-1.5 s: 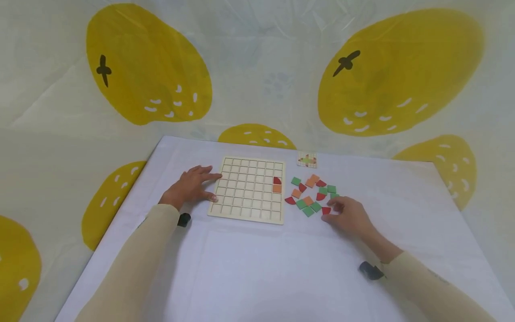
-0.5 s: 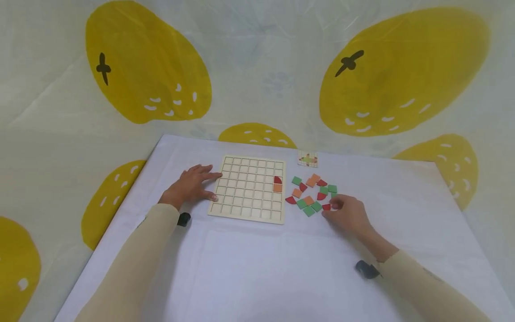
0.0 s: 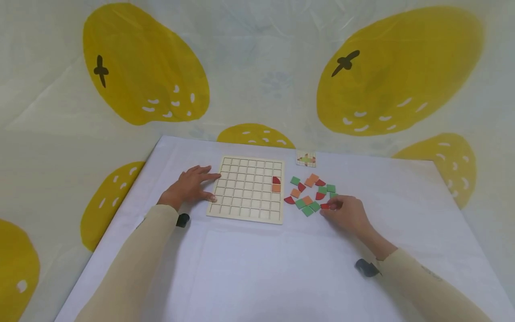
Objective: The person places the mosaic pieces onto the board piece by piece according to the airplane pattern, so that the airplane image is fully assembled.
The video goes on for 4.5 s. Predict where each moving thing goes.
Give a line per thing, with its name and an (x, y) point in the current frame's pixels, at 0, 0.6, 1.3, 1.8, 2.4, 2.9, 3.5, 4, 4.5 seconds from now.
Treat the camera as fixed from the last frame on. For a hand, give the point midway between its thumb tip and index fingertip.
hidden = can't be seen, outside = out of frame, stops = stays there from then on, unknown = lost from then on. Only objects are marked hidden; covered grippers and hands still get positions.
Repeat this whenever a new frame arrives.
red quarter-circle mosaic piece: (325, 207) (323, 205) (311, 203) (302, 203) (291, 200) (285, 198) (280, 196) stops
right hand: (330, 209) (326, 208) (316, 205) (306, 205) (296, 203) (287, 200) (282, 198) stops

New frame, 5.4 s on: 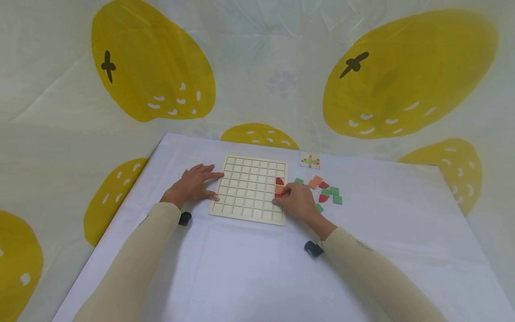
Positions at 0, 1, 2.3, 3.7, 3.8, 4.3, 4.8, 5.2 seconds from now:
right hand: (281, 199) (287, 196) (333, 206) (323, 198) (319, 198) (315, 197) (316, 199) (314, 201)

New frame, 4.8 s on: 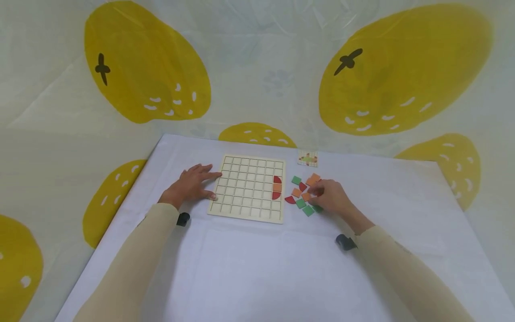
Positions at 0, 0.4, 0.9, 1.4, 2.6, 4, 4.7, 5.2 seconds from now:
orange square mosaic piece: (306, 197) (304, 197) (303, 197) (296, 198) (278, 197) (267, 194) stops
right hand: (313, 197) (311, 199) (309, 199) (303, 200) (283, 200) (273, 197) stops

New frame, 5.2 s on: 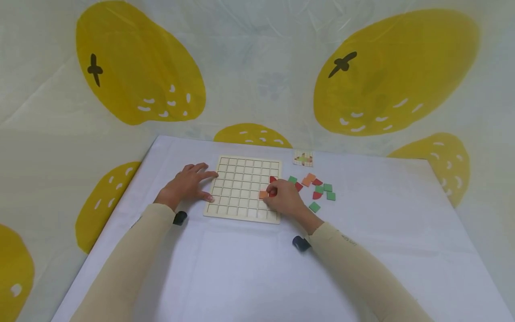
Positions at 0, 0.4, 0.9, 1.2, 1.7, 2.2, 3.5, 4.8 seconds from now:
orange square mosaic piece: (307, 182) (307, 182) (307, 182) (307, 182) (306, 183) (305, 183) (296, 188) (281, 189)
right hand: (269, 197) (271, 194) (292, 184) (304, 182) (316, 183) (312, 186) (302, 190) (288, 191)

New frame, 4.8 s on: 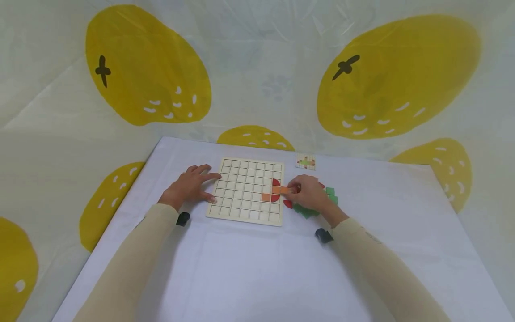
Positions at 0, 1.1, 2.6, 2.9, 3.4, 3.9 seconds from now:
orange square mosaic piece: (283, 191) (277, 190) (269, 190) stops
right hand: (290, 193) (283, 192) (275, 192) (275, 193) (273, 192) (280, 189)

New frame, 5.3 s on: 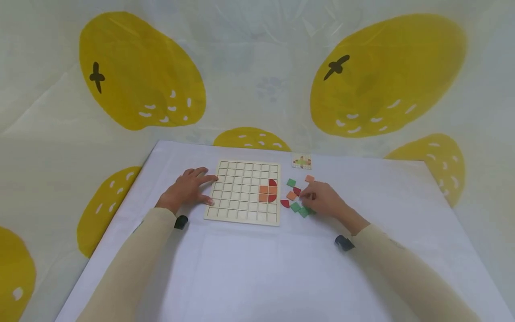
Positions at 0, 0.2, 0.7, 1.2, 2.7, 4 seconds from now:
green square mosaic piece: hidden (313, 210) (313, 210) (314, 209) (304, 205) (288, 202)
right hand: (305, 201) (315, 202) (319, 206) (320, 209) (311, 207) (293, 205)

